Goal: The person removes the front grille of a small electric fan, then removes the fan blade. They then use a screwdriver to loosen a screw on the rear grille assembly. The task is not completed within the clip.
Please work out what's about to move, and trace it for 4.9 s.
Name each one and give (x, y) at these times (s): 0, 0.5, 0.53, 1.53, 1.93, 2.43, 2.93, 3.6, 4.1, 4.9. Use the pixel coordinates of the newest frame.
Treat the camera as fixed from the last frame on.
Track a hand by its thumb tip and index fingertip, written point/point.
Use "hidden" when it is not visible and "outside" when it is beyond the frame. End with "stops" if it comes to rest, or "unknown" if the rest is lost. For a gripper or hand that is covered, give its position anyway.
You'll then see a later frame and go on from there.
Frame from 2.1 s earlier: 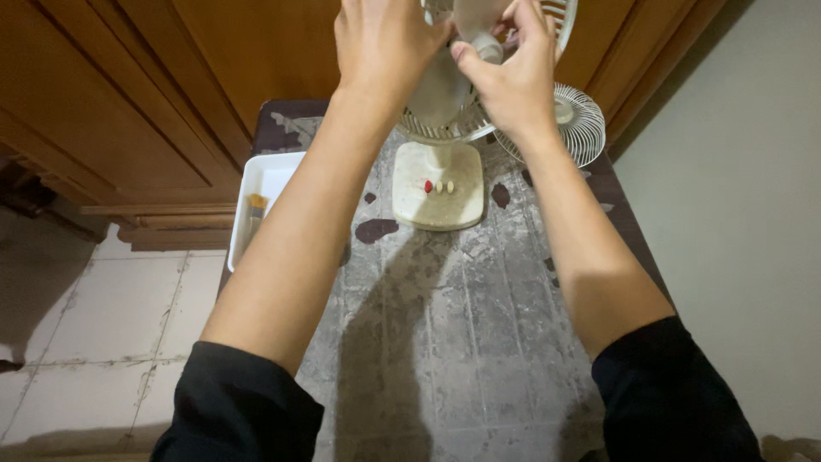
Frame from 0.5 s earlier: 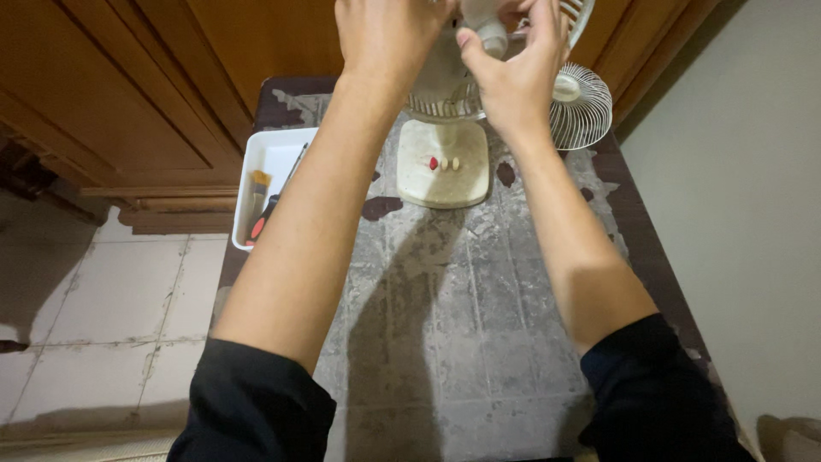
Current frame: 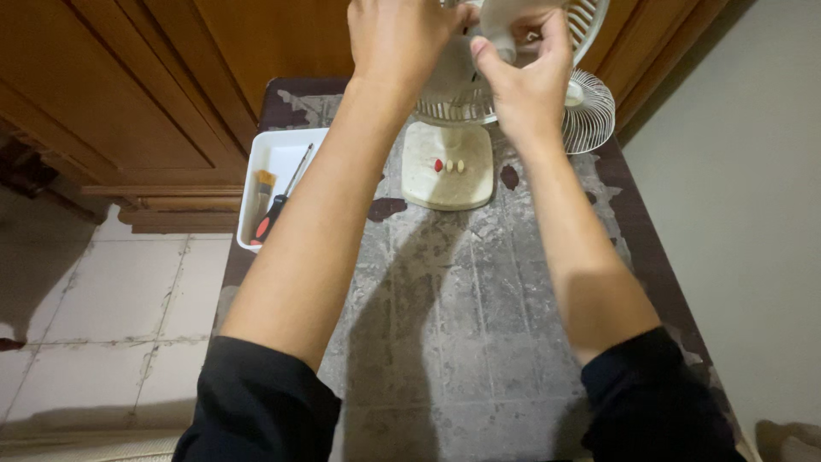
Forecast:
cream electric desk fan: (450, 105) (449, 106) (449, 106) (449, 106) (450, 107) (450, 108) (450, 109) (451, 114) (454, 98) (458, 73)
translucent plastic fan blade: (495, 45) (495, 52) (494, 54) (492, 47) (495, 54) (495, 58) (494, 64) (496, 77) (487, 169) (520, 92)
right hand: (477, 46)/(509, 21) (473, 66)/(512, 25) (472, 66)/(512, 25) (466, 56)/(516, 13) (472, 66)/(517, 21) (475, 74)/(517, 14) (473, 77)/(517, 37) (478, 88)/(516, 36) (465, 173)/(500, 144) (502, 93)/(530, 76)

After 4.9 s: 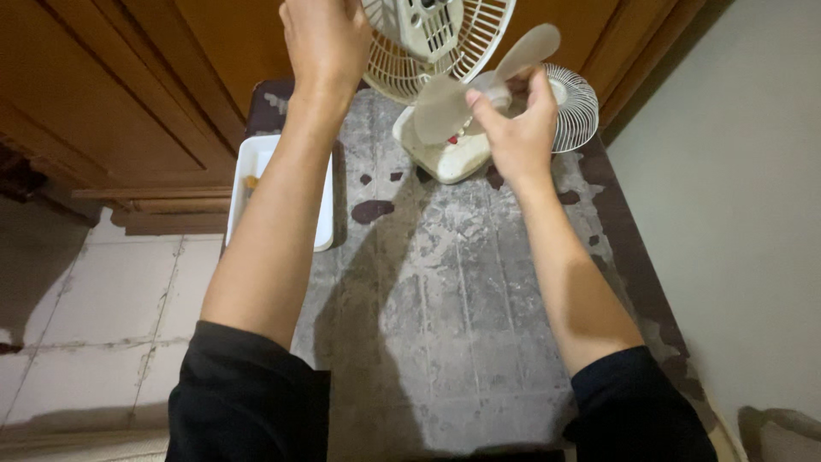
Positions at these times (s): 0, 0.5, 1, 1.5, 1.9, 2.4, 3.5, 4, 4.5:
cream electric desk fan: (430, 74) (408, 99) (401, 122) (420, 143) (423, 134) (416, 129) stops
translucent plastic fan blade: (490, 94) (503, 88) (483, 97) (499, 126) (479, 154) (481, 165) (564, 136) (578, 71) (580, 68)
left hand: outside outside (299, 16)/(285, 10) (362, 107)/(359, 60) (404, 187)/(377, 164) (421, 183)/(380, 151) (555, 185)/(536, 126) (571, 112)/(552, 67) (575, 96)/(559, 63)
right hand: (472, 95)/(500, 78) (494, 86)/(508, 79) (477, 105)/(479, 82) (498, 143)/(496, 107) (471, 165)/(467, 144) (478, 169)/(469, 152) (552, 130)/(567, 135) (592, 109)/(613, 56) (601, 92)/(613, 63)

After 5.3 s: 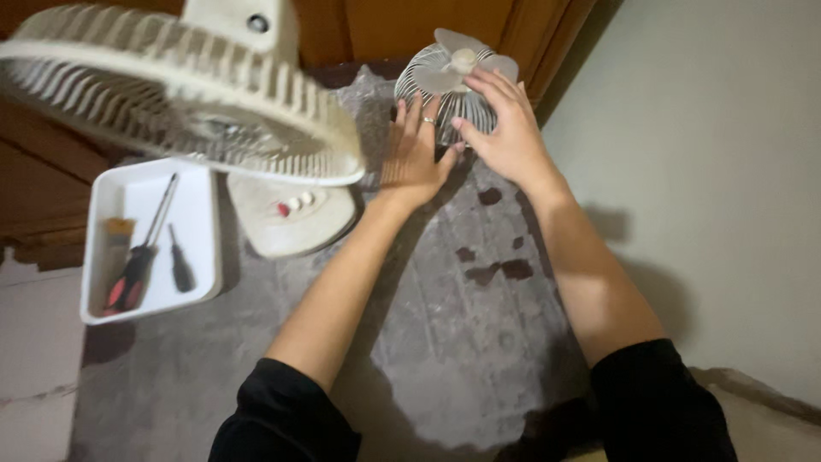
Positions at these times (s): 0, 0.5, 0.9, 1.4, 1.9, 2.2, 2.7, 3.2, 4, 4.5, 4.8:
cream electric desk fan: (250, 144) (250, 144) (250, 144) (250, 144) (250, 144) (250, 144) (250, 144) (250, 144) (258, 137) (256, 116) (249, 128)
large red and black screwdriver: (146, 248) (146, 248) (146, 248) (146, 248) (155, 257) (151, 259) (134, 264) (347, 246) (425, 44) outside (414, 38)
left hand: (461, 151)/(434, 98) (386, 245)/(357, 195) (274, 289)/(254, 252) (131, 307)/(104, 286) (126, 302)/(101, 292) (103, 306)/(78, 290) (107, 339)/(72, 337) (155, 285)/(99, 265) (196, 159)/(131, 136) (188, 148)/(159, 126) (191, 145)/(151, 116)
right hand: (458, 125)/(470, 82) (367, 217)/(376, 171) (281, 267)/(287, 235) (160, 311)/(159, 289) (131, 329)/(132, 305) (129, 333)/(128, 310) (103, 309)/(114, 304) (275, 309)/(281, 270) (356, 67)/(383, 51) (334, 12)/(363, 4) (355, 84)/(390, 63)

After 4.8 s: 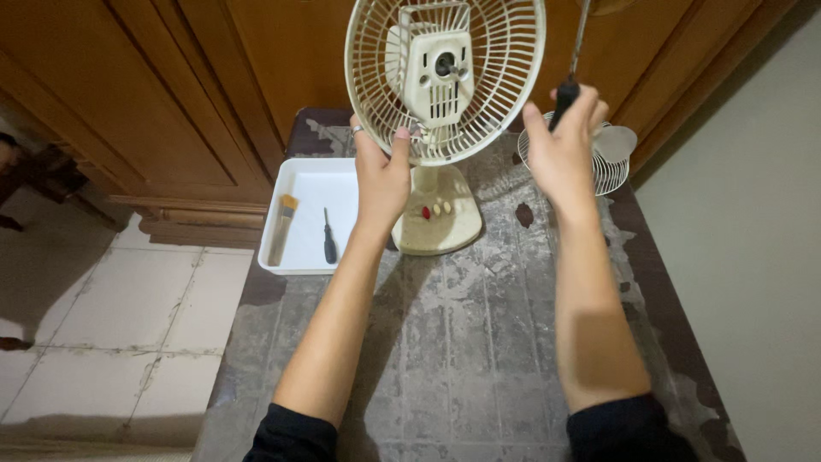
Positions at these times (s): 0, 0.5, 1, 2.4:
large red and black screwdriver: (571, 80) (550, 92) (570, 89) (551, 124)
left hand: (402, 127)/(381, 101) (400, 132)/(370, 102) (381, 126)/(335, 91) (442, 120)/(439, 69)
right hand: (531, 104)/(561, 93) (535, 131)/(540, 104) (573, 121)/(594, 87) (576, 145)/(586, 139)

